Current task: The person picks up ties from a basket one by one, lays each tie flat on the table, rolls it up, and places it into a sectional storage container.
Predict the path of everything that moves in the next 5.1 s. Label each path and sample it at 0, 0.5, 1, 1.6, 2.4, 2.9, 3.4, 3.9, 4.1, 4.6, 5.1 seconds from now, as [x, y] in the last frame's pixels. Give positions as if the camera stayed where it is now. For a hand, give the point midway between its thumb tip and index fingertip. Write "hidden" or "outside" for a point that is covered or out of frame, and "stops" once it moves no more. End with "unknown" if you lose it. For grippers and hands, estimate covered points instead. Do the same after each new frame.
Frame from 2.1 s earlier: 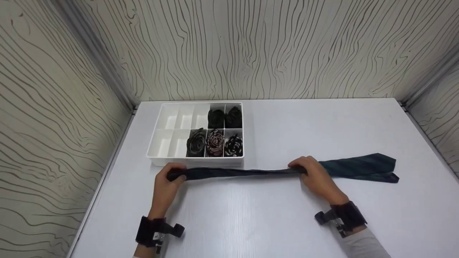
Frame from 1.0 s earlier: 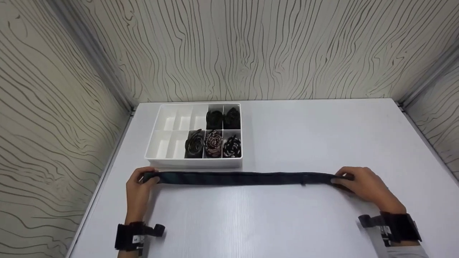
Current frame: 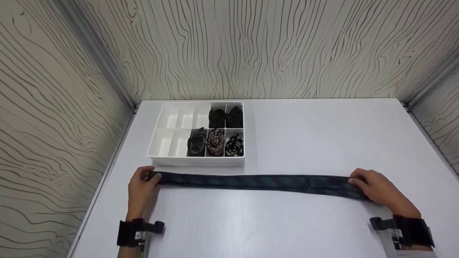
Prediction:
dark green and navy striped tie: [271, 183] [272, 182] [273, 183] [275, 183] [277, 183] [279, 183] [279, 182] [292, 182] stops
left hand: [162, 177] [160, 184] [171, 181] [177, 183] [191, 182] [203, 181] [206, 182] [203, 190] stops
right hand: [353, 187] [338, 177] [291, 193] [291, 193] [291, 192] [291, 192] [289, 192] [244, 190] [231, 191] [208, 189] [207, 188]

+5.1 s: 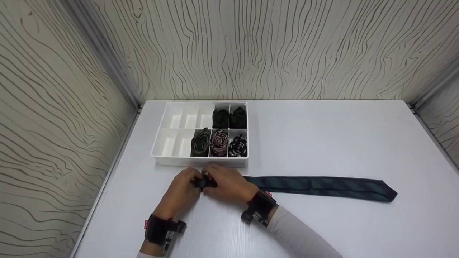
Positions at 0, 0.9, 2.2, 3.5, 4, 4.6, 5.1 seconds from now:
left hand: [206, 190] [215, 192] [220, 190] [223, 194] [231, 196] [236, 197] [240, 198]
right hand: [210, 188] [216, 190] [223, 189] [237, 194] [236, 194] [240, 197] [243, 197]

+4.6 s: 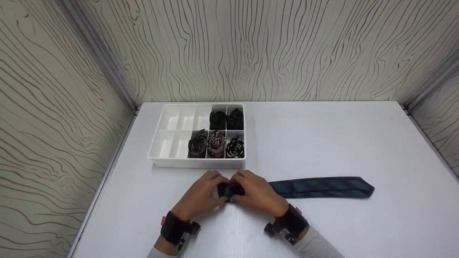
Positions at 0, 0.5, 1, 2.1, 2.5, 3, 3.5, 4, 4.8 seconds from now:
dark green and navy striped tie: [287, 189] [287, 189] [287, 188] [288, 188] [287, 189] [287, 189] [287, 189] [284, 188] [248, 196]
left hand: [233, 198] [237, 199] [238, 199] [243, 200] [244, 200] [247, 201] [247, 202] [249, 202] [252, 203]
right hand: [237, 198] [241, 198] [243, 200] [246, 199] [247, 200] [249, 200] [250, 201] [251, 201] [253, 203]

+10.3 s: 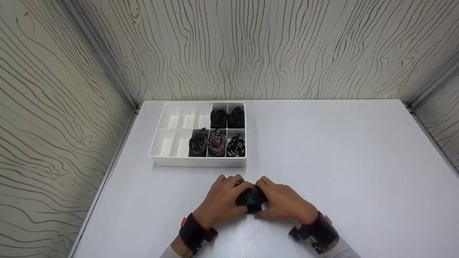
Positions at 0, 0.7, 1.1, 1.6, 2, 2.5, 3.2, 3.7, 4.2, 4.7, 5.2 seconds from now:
dark green and navy striped tie: [251, 199] [251, 199] [252, 198] [256, 193] [252, 191] [244, 185] [245, 178] [234, 171] [219, 147] [203, 115] [198, 107]
left hand: [256, 203] [258, 204] [261, 205] [252, 191] [256, 188] [252, 185] [252, 182] [243, 174] [226, 149] [209, 120] [203, 111]
right hand: [260, 210] [260, 206] [259, 205] [264, 202] [259, 197] [254, 189] [255, 184] [252, 167] [250, 153] stops

